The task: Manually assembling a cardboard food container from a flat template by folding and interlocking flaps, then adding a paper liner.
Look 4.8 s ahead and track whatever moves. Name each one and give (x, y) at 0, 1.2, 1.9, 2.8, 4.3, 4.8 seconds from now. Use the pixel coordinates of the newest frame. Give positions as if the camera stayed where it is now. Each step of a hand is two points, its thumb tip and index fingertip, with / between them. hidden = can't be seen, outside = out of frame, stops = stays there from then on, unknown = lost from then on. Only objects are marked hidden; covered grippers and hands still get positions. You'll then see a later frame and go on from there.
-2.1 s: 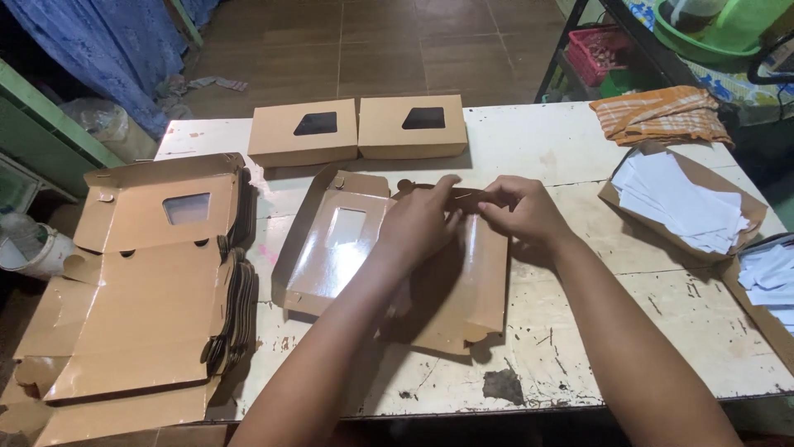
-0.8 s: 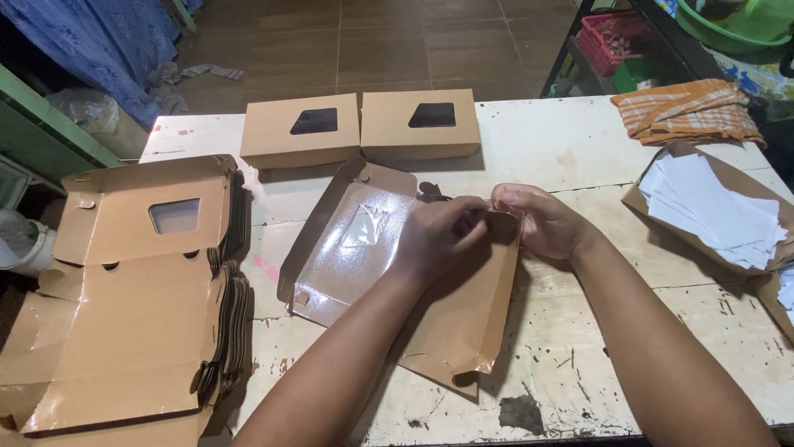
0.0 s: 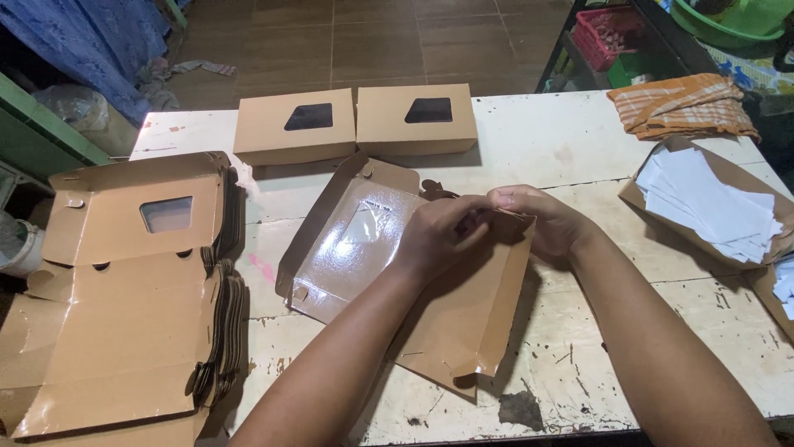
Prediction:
brown cardboard food box with window lid: (399, 271) (401, 271) (395, 268) (391, 262) (397, 239) (391, 231)
left hand: (485, 223)/(492, 205) (485, 222)/(493, 206) (482, 213)/(486, 198) (457, 203)/(473, 178) (461, 281)/(461, 275) (454, 257)/(455, 255)
right hand: (496, 203)/(496, 219) (495, 210)/(491, 218) (513, 197)/(472, 168) (483, 197)/(479, 192) (496, 191)/(493, 183) (484, 254)/(491, 255)

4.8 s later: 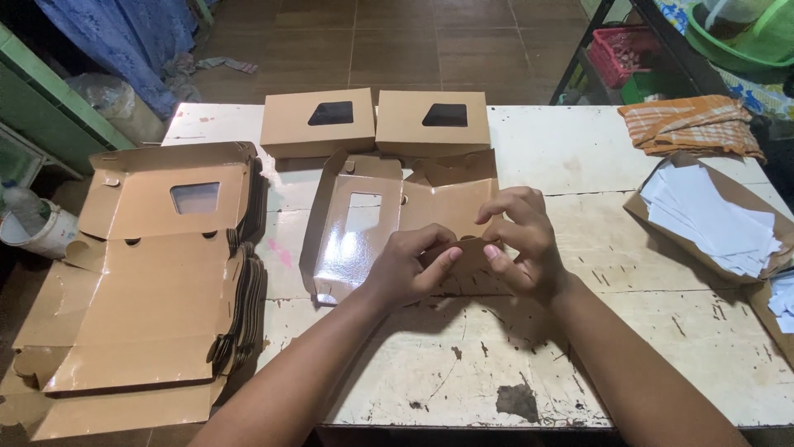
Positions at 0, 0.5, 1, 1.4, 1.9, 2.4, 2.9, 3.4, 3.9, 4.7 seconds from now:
left hand: (459, 251)/(461, 250) (449, 236)/(451, 240) (448, 234)/(454, 235) (453, 234)/(463, 237) (449, 229)/(462, 234) (447, 229)/(459, 233) (455, 233)/(466, 234) (451, 232)/(463, 233) (456, 235)/(468, 226) (460, 249)/(447, 249)
right hand: (488, 249)/(495, 251) (508, 230)/(504, 239) (503, 226)/(509, 238) (472, 235)/(502, 245) (461, 238)/(473, 204) (466, 237)/(466, 214) (459, 240)/(467, 229) (463, 242)/(462, 227) (476, 234)/(458, 220) (485, 249)/(488, 245)

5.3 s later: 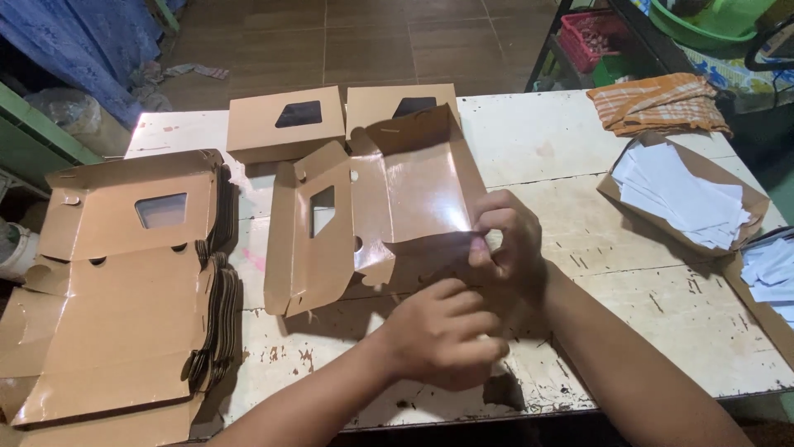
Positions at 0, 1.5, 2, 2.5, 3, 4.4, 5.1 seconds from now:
brown cardboard food box with window lid: (375, 209) (399, 150) (482, 212) (483, 213) (477, 213) (447, 156) (406, 162)
left hand: (497, 350)/(483, 349) (397, 221)/(391, 201) (421, 233)/(422, 193) (426, 231)/(420, 194) (415, 221)/(413, 188) (389, 208)/(409, 223) (372, 186)/(384, 199)
right hand: (481, 234)/(485, 229) (420, 258)/(416, 247) (424, 243)/(425, 226) (428, 239)/(427, 217) (427, 226)/(422, 200) (424, 231)/(420, 224) (413, 255)/(410, 221)

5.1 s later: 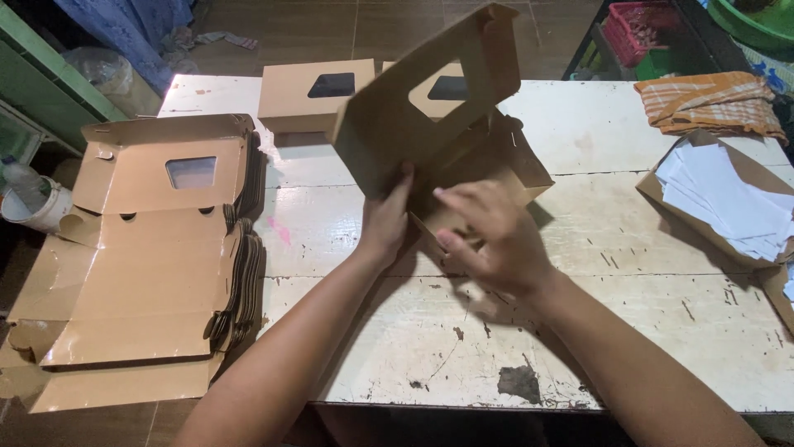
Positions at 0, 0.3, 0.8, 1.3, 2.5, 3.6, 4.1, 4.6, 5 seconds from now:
brown cardboard food box with window lid: (444, 137) (424, 138) (445, 159) (442, 154) (433, 143) (434, 143) (433, 141) (435, 141) (443, 140)
left hand: (409, 157)/(416, 174) (380, 136)/(383, 165) (390, 149)/(390, 142) (385, 160)/(307, 108) (462, 232)/(456, 219) (457, 231)/(450, 223) (458, 230)/(450, 221) (460, 229)/(452, 223) (466, 243)/(462, 224)
right hand: (444, 233)/(443, 198) (562, 142)/(538, 128) (526, 174)/(503, 164) (517, 173)/(502, 159) (477, 216)/(471, 185) (467, 221)/(463, 182) (472, 215)/(472, 190) (471, 218)/(468, 192) (474, 200)/(473, 191)

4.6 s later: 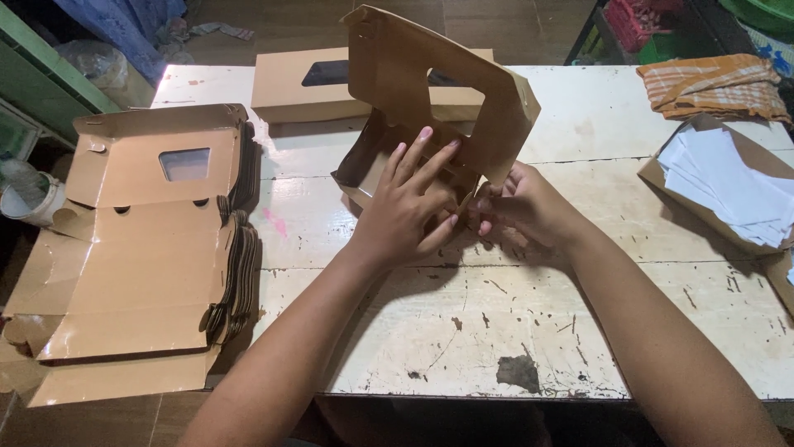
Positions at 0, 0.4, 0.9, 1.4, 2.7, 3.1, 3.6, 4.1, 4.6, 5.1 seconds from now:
brown cardboard food box with window lid: (432, 129) (439, 128) (453, 128) (457, 132) (411, 151) (410, 147) (405, 150) (402, 152) (406, 146) (404, 153)
left hand: (457, 219)/(450, 213) (464, 233)/(459, 214) (460, 228)/(462, 215) (458, 221)/(452, 214) (454, 189)/(447, 203) (457, 190)/(450, 198) (460, 194)/(454, 199) (455, 197)/(453, 201) (450, 195)/(447, 203) (458, 197)/(451, 205)
right hand: (469, 208)/(465, 181) (471, 189)/(471, 180) (490, 160)/(494, 159) (494, 173)/(496, 181) (479, 194)/(482, 187) (494, 185)/(490, 183) (482, 190)/(486, 187) (472, 198)/(483, 194) (462, 212)/(473, 201) (462, 204)/(473, 191)

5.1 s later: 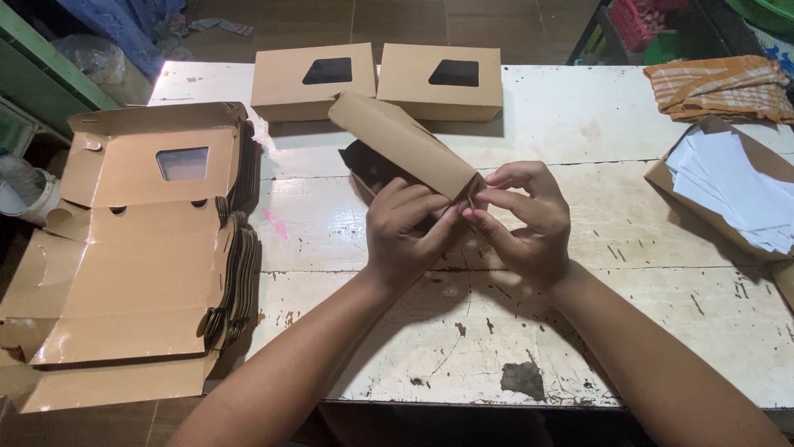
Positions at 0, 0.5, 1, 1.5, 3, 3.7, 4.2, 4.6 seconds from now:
brown cardboard food box with window lid: (407, 156) (404, 177) (476, 179) (473, 179) (509, 183) (517, 178) stops
left hand: (462, 202)/(455, 210) (465, 228)/(470, 212) (398, 166)/(364, 136) (401, 163)/(385, 160) (435, 214)/(442, 204) (449, 212)/(450, 204) (449, 209)/(449, 204) (450, 202)/(446, 201)
right hand: (467, 209)/(478, 196) (468, 210)/(487, 203) (578, 154)/(598, 147) (559, 137)/(573, 112) (481, 211)/(490, 213) (477, 203)/(479, 205) stops

